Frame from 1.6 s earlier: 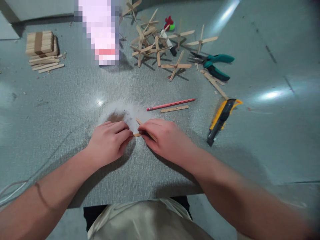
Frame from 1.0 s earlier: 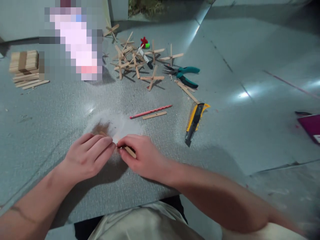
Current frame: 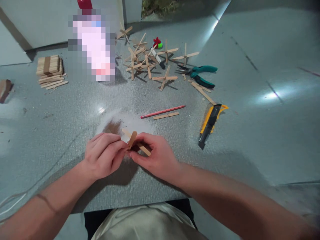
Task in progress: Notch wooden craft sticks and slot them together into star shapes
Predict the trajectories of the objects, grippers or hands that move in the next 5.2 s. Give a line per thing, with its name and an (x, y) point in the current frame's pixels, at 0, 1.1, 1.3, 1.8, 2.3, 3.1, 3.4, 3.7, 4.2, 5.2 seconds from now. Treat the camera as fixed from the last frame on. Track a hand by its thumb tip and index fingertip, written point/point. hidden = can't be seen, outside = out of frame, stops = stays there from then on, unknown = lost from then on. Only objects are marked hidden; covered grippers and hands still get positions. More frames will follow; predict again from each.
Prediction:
wooden craft stick: (130, 144) (133, 138) (133, 137) (132, 138) (132, 139) (131, 141) (131, 141) (130, 141) (130, 141) (130, 147)
wooden craft stick: (138, 143) (142, 137) (141, 139) (144, 138) (144, 139) (144, 138) (144, 139) (144, 139) (144, 139) (140, 144)
left hand: (123, 145)/(125, 146) (118, 144)/(122, 146) (115, 142)/(119, 143) (114, 137)/(119, 133) (124, 147)/(132, 143) (123, 147)/(127, 147) (122, 148)/(126, 147) (122, 146)/(113, 152) (123, 146)/(113, 153) (126, 150)/(126, 146)
right hand: (128, 153)/(128, 149) (132, 147)/(136, 141) (133, 147)/(135, 142) (135, 145)/(135, 142) (137, 145)/(134, 144) (137, 146)/(136, 146) (137, 146)/(136, 147) (137, 147)/(136, 147) (137, 146)/(136, 147) (138, 150)/(131, 156)

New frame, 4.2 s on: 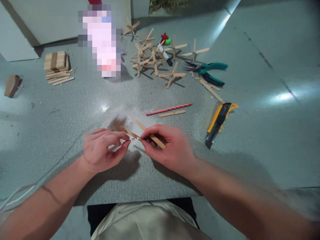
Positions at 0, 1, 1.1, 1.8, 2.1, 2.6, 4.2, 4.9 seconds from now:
wooden craft stick: (136, 137) (136, 143) (136, 143) (134, 138) (136, 143) (137, 144) (136, 147) (139, 142)
wooden craft stick: (150, 135) (147, 139) (146, 140) (158, 130) (154, 135) (154, 135) (160, 127) (161, 122)
left hand: (129, 142)/(119, 148) (131, 145)/(132, 142) (131, 146)/(132, 144) (131, 143)/(131, 145) (136, 149)/(135, 151) (135, 148)/(134, 152) (130, 161)/(127, 168) (139, 149)/(139, 147)
right hand: (143, 142)/(142, 143) (144, 145)/(137, 151) (144, 146)/(137, 151) (148, 138)/(146, 143) (143, 143)/(142, 145) (144, 141)/(146, 144) (147, 140)/(155, 135) (152, 133)/(157, 129)

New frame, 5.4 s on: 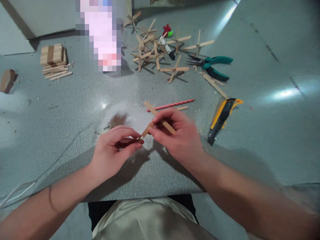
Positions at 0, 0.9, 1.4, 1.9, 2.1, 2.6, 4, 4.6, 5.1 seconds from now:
wooden craft stick: (142, 137) (143, 137) (141, 139) (141, 142) (141, 141) (142, 140) (142, 139) (131, 132) (127, 128)
wooden craft stick: (160, 119) (160, 121) (154, 125) (153, 126) (154, 125) (156, 125) (157, 123) (152, 125) (148, 115)
left hand: (140, 145)/(140, 140) (140, 145)/(140, 145) (137, 141)/(141, 143) (133, 140)/(136, 145) (132, 138)/(133, 142) (135, 143)/(140, 143) (97, 114)/(100, 103) (131, 137)/(133, 135) (129, 134)/(123, 120)
right hand: (149, 130)/(156, 125) (147, 133)/(155, 127) (143, 139)/(149, 131) (142, 141)/(149, 132) (142, 138)/(149, 130) (143, 138)/(151, 130) (144, 138)/(152, 128) (141, 131)/(144, 128) (142, 128)/(149, 111)

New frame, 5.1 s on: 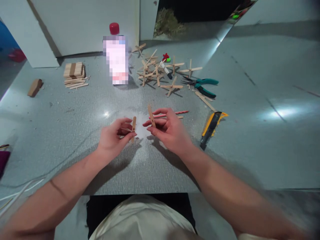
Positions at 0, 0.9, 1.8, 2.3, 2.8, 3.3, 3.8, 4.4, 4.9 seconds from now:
wooden craft stick: (134, 129) hidden (138, 127) (134, 125) (127, 125) (126, 122) (131, 123) (130, 127) (132, 130)
wooden craft stick: (151, 119) (160, 123) (225, 117) (200, 119) (172, 122) (140, 125) (143, 125) (144, 128) (142, 132)
yellow and black utility knife: (211, 127) (211, 127) (232, 122) (232, 118) stops
left hand: (135, 135)/(131, 123) (138, 131)/(139, 117) (133, 133)/(140, 127) (132, 132)/(136, 125) (132, 128)/(129, 126) (130, 127)/(130, 121) (133, 133)/(133, 124) (130, 128)/(130, 125) (134, 135)/(132, 131)
right hand: (147, 129)/(153, 116) (160, 126)/(161, 125) (222, 127)/(219, 116) (192, 116)/(195, 112) (157, 121)/(157, 117) (141, 127)/(140, 129) (145, 127)/(141, 128) (145, 129)/(142, 131) (142, 135)/(141, 137)

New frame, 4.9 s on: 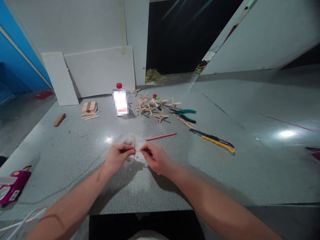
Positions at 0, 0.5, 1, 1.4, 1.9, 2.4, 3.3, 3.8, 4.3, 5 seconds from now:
wooden craft stick: (142, 150) (139, 149) (138, 149) (139, 148) (139, 148) (139, 148) (139, 148) (138, 148) (139, 148) (136, 147)

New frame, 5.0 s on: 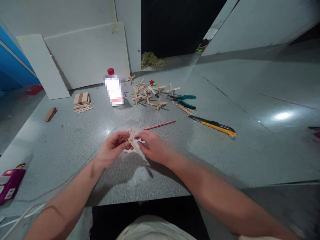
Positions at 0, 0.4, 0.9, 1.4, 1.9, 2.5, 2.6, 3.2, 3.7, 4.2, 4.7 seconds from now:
wooden craft stick: (132, 141) (131, 142) (129, 142) (128, 141) (125, 139) (128, 141) (128, 142) (132, 148) (134, 145) (134, 144) (136, 148)
wooden craft stick: (130, 139) (129, 139) (128, 138) (126, 138) (123, 137) (127, 140) (128, 140) (130, 146) (132, 144) (133, 144) (135, 146)
wooden craft stick: hidden hidden (142, 136) (143, 136) (142, 133) (134, 147) (135, 148) (132, 148) (133, 144) (133, 143) (134, 146)
left hand: (130, 143)/(130, 138) (130, 142)/(129, 137) (129, 142)/(126, 136) (128, 141)/(126, 136) (125, 139)/(123, 135) (129, 143)/(128, 140) (129, 143)/(128, 140) (132, 148)/(130, 144) (133, 148)/(133, 141) stops
right hand: (139, 143)/(133, 142) (135, 149)/(132, 147) (146, 138)/(146, 138) (148, 136)/(144, 139) (146, 134)/(145, 138) (142, 145)/(138, 148) (141, 146)/(138, 148) (138, 146)/(134, 148) (139, 143)/(136, 144) (139, 145)/(136, 146) (142, 147)/(137, 149)

